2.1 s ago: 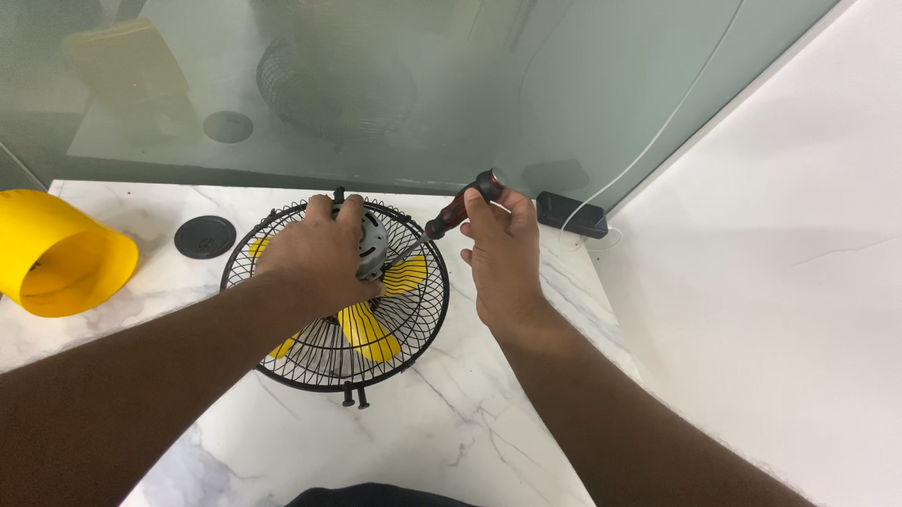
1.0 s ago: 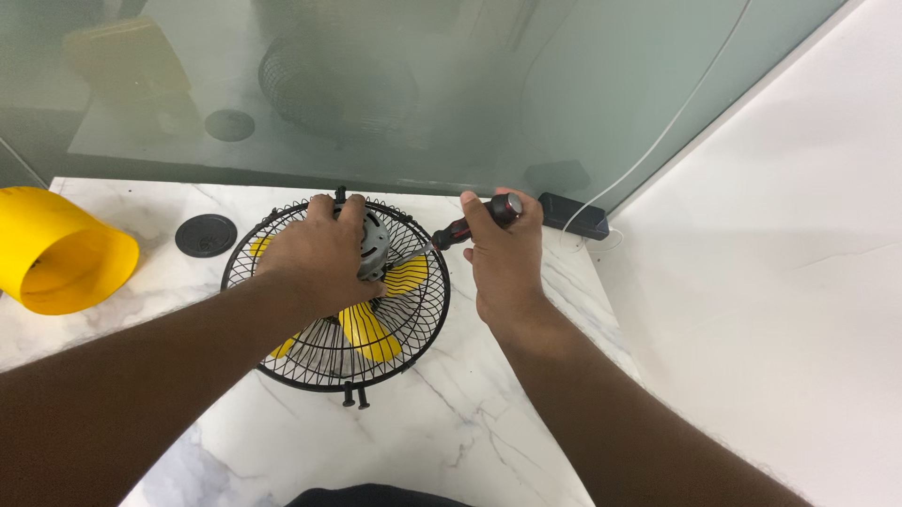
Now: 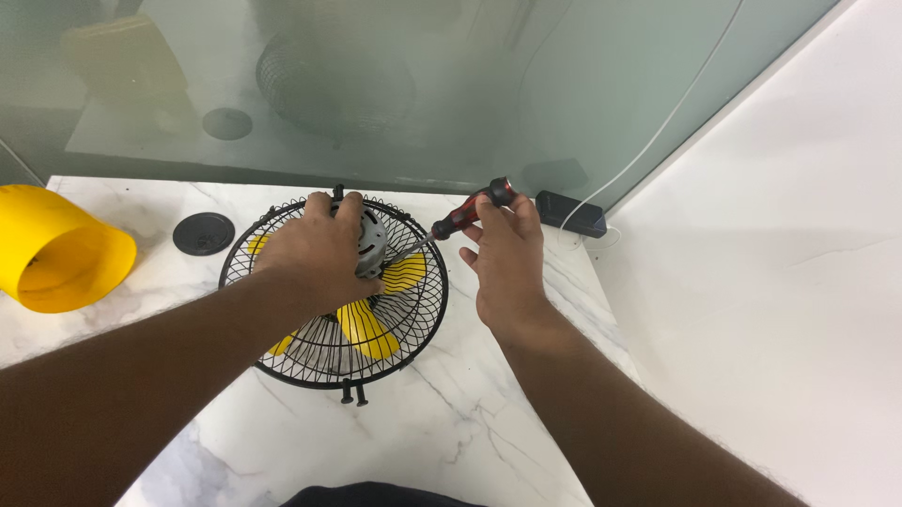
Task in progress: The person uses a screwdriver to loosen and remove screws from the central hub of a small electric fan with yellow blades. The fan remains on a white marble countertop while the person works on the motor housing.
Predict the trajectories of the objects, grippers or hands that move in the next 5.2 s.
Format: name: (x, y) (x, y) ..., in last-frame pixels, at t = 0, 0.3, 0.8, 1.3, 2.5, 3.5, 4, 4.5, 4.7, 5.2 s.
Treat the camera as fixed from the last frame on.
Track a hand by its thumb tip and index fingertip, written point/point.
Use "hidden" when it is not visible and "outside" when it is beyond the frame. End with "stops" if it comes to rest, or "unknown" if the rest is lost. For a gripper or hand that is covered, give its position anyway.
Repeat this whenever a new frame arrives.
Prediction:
right hand: (485, 201)/(486, 200) (496, 201)/(494, 195) (494, 204)/(499, 199) (504, 208)/(497, 192) (478, 195)/(486, 213) (501, 206)/(501, 197) (506, 206)/(502, 199) (495, 204)/(507, 205) (498, 208)/(500, 200) (501, 209)/(504, 204)

